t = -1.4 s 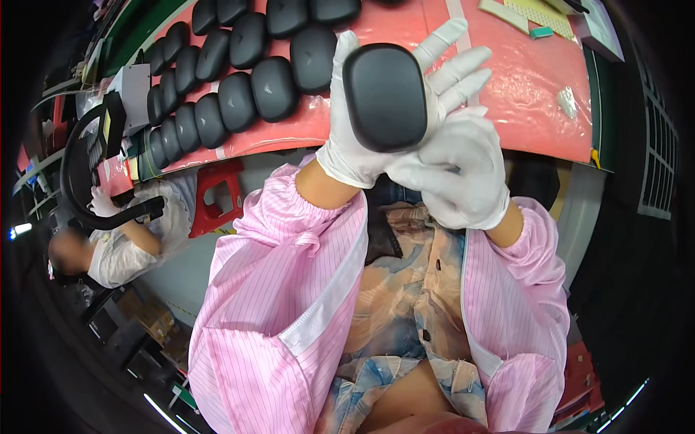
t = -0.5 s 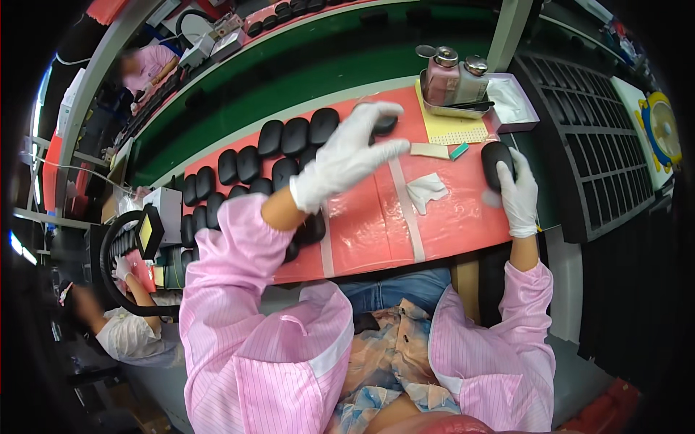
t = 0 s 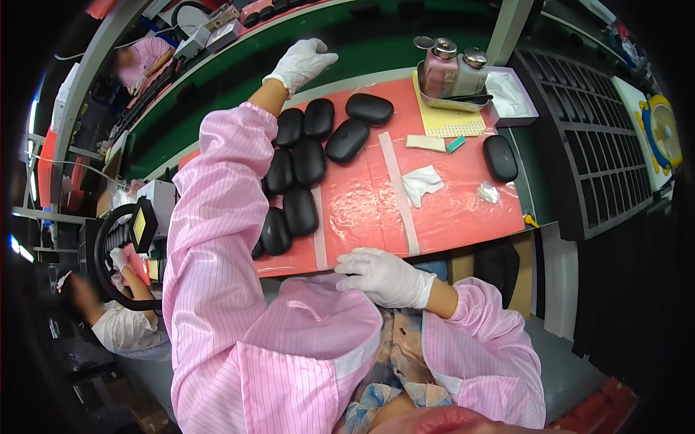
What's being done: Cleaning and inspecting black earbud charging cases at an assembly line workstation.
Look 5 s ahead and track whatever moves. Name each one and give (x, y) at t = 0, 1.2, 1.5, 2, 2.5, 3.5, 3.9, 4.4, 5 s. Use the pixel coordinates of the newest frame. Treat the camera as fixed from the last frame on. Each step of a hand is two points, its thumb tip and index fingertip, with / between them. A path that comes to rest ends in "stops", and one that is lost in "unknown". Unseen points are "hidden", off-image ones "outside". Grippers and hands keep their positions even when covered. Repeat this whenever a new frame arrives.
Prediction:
black earbud charging case: hidden hidden (355, 104) (366, 254) (387, 238) (336, 273) (229, 301) (205, 305) (259, 274)
black earbud charging case: hidden (386, 11) (345, 70) (346, 197) stops
small white wiping cloth: (422, 184) (422, 184) (422, 184) (422, 184) (422, 184) (412, 188) (423, 188) (420, 189) (282, 271)
left hand: (334, 56)/(322, 49) (409, 27)/(391, 17) (349, 131)/(345, 86) (361, 279)/(369, 225) (396, 269)/(385, 217) (264, 265)/(357, 216) (204, 308)/(225, 289) (192, 313)/(197, 302) (200, 274)/(267, 217)
right hand: (360, 290)/(340, 283) (447, 253)/(444, 256) (444, 258)/(427, 251) (387, 269)/(368, 231) (410, 246)/(397, 213) (426, 195)/(424, 176) (432, 191)/(425, 179) (429, 194)/(421, 184) (320, 260)/(286, 268)

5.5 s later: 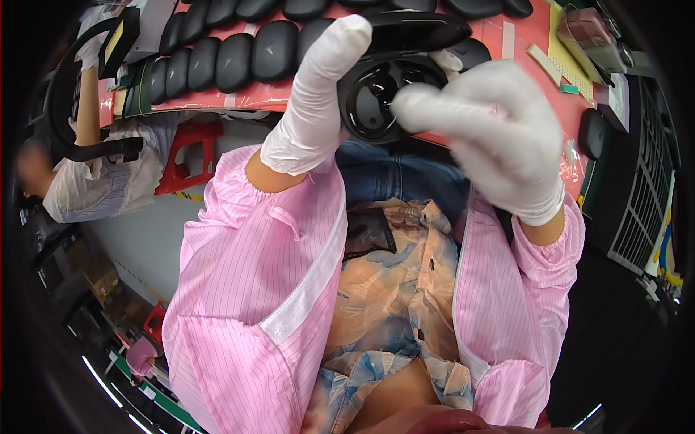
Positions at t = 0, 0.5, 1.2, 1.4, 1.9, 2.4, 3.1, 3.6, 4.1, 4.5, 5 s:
black earbud charging case: (389, 87) (393, 103) (425, 112) (422, 103) (450, 109) (447, 119) (452, 119) (476, 114) (491, 126) (475, 120) (461, 87)
small white wiping cloth: (406, 106) (403, 102) (410, 71) (493, 52) (551, 79) (491, 99) (501, 109) (508, 113) (511, 110) (514, 108) (432, 142)
left hand: outside/(440, 34) (371, 28)/(428, 49) (360, 14)/(474, 59) (363, 16)/(463, 51) (405, 31)/(465, 67) (438, 80)/(463, 100) (437, 85)/(466, 102) (467, 139)/(480, 63) (478, 144)/(505, 63) (482, 150)/(486, 69) (431, 39)/(473, 61)
right hand: (450, 121)/(420, 111) (452, 108)/(410, 95) (460, 73)/(421, 60) (504, 79)/(482, 59) (553, 94)/(545, 75) (500, 123)/(491, 93) (491, 141)/(490, 114) (505, 129)/(499, 99) (496, 138)/(497, 106) (505, 134)/(515, 99) (451, 156)/(438, 139)

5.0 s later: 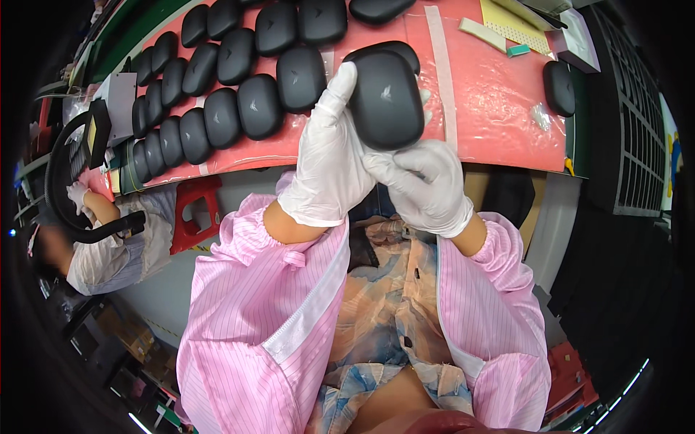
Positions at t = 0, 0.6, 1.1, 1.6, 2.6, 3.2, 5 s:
black earbud charging case: (386, 100) (375, 98) (373, 105) (586, 113) hidden hidden hidden
black earbud charging case: (393, 52) (393, 52) (393, 52) (402, 65) (426, 66) (464, 108) (311, 199)
small white wiping cloth: (375, 163) (472, 99) (485, 90) (485, 90) (485, 90) (485, 90) (450, 85)
left hand: (338, 65)/(392, 67) (325, 62)/(377, 52) (340, 29)/(455, 41) (407, 82)/(407, 35) (440, 96)/(417, 44) (462, 134)/(455, 84) (251, 177)/(363, 154)
right hand: (406, 167)/(379, 158) (479, 131)/(473, 98) (512, 138)/(518, 105) (583, 114)/(576, 99) (634, 97)/(643, 105) (466, 165)/(480, 93) (449, 96)/(446, 68)

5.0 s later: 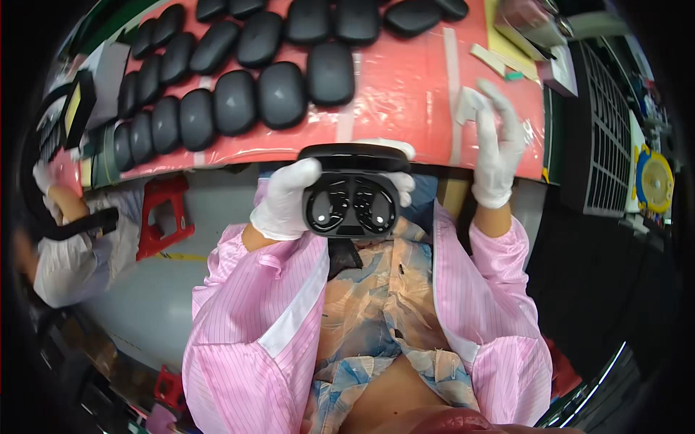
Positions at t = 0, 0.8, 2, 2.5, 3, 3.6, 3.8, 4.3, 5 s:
black earbud charging case: (352, 195) (159, 212) (350, 124) (359, 120) (381, 129) (402, 130) (403, 129) (398, 123) (413, 126)
small white wiping cloth: (469, 105) (539, 43) (387, 132) (378, 131) (414, 135) (399, 152) (422, 100) (479, 102) (448, 107)
left hand: (304, 163)/(393, 157) (133, 209)/(156, 191) (262, 94)/(372, 44) (270, 123)/(367, 46) (323, 90)/(400, 62) (372, 73)/(422, 65) (371, 74)/(414, 70) (325, 48)/(413, 79) (384, 90)/(410, 101)
right hand: (471, 115)/(470, 91) (533, 66)/(534, 53) (422, 134)/(395, 126) (407, 134)/(382, 128) (439, 134)/(417, 123) (436, 144)/(416, 142) (444, 123)/(421, 113) (482, 112)/(474, 91) (450, 133)/(444, 112)

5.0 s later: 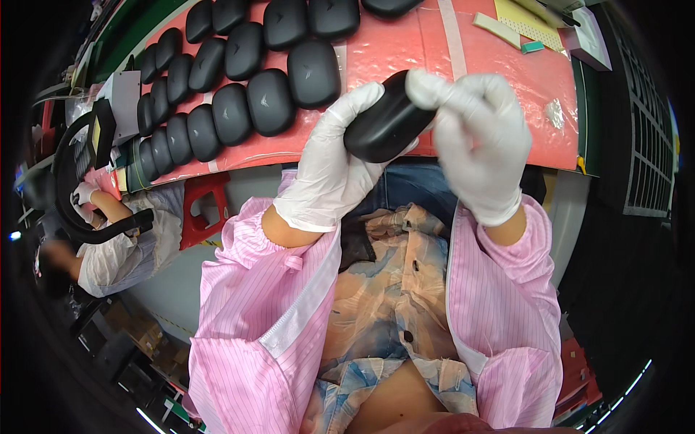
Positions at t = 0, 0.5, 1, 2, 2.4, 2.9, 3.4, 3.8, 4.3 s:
black earbud charging case: (390, 117) (402, 105) (411, 125) (380, 91) (372, 92) (432, 83) (564, 81) (569, 81) (569, 81)
small white wiping cloth: (422, 89) (465, 85) (438, 103) (379, 145) (471, 100) stops
left hand: (355, 82)/(389, 89) (414, 131)/(397, 57) (418, 134)/(383, 45) (329, 64)/(365, 70) (342, 34)/(431, 27) (410, 22)/(473, 51) outside outside outside/(491, 2)
right hand: (436, 119)/(418, 96) (468, 94)/(453, 70) (427, 124)/(411, 103) (394, 150)/(378, 148) (484, 118)/(490, 84) (477, 134)/(512, 84) (572, 83)/(578, 77) (528, 53)/(555, 24) (515, 63)/(559, 13)

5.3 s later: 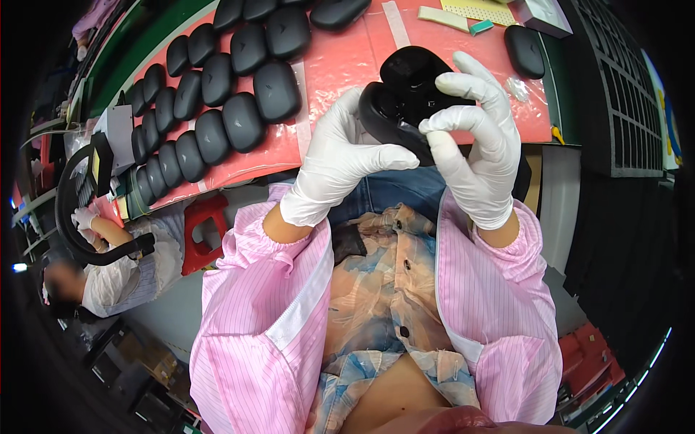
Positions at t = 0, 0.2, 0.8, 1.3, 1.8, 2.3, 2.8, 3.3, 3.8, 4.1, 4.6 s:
black earbud charging case: (410, 106) (410, 103) (264, 220) (180, 230) (185, 226) (224, 180) (268, 149) (290, 137) (315, 134) (329, 118) (349, 129)
small white wiping cloth: hidden hidden (405, 79) (404, 84) (402, 97) (249, 185) (269, 148) (335, 54) (361, 74) (382, 52) (379, 81)
left hand: (414, 157)/(399, 92) (409, 153)/(398, 90) (201, 230)/(295, 174) (161, 237)/(165, 229) (171, 245)/(172, 227) (150, 211)/(221, 109) (203, 121)/(272, 91) (221, 103)/(301, 87) (238, 99)/(329, 92) (297, 99)/(330, 90) (328, 112)/(357, 100)
right hand: (433, 131)/(431, 126) (498, 104)/(499, 102) (416, 89)/(419, 72) (422, 92)/(408, 76) (421, 102)/(408, 92) (304, 152)/(262, 162) (332, 134)/(284, 153) (371, 59)/(345, 45) (396, 88)/(367, 80) (398, 76)/(384, 58) (395, 94)/(378, 71)

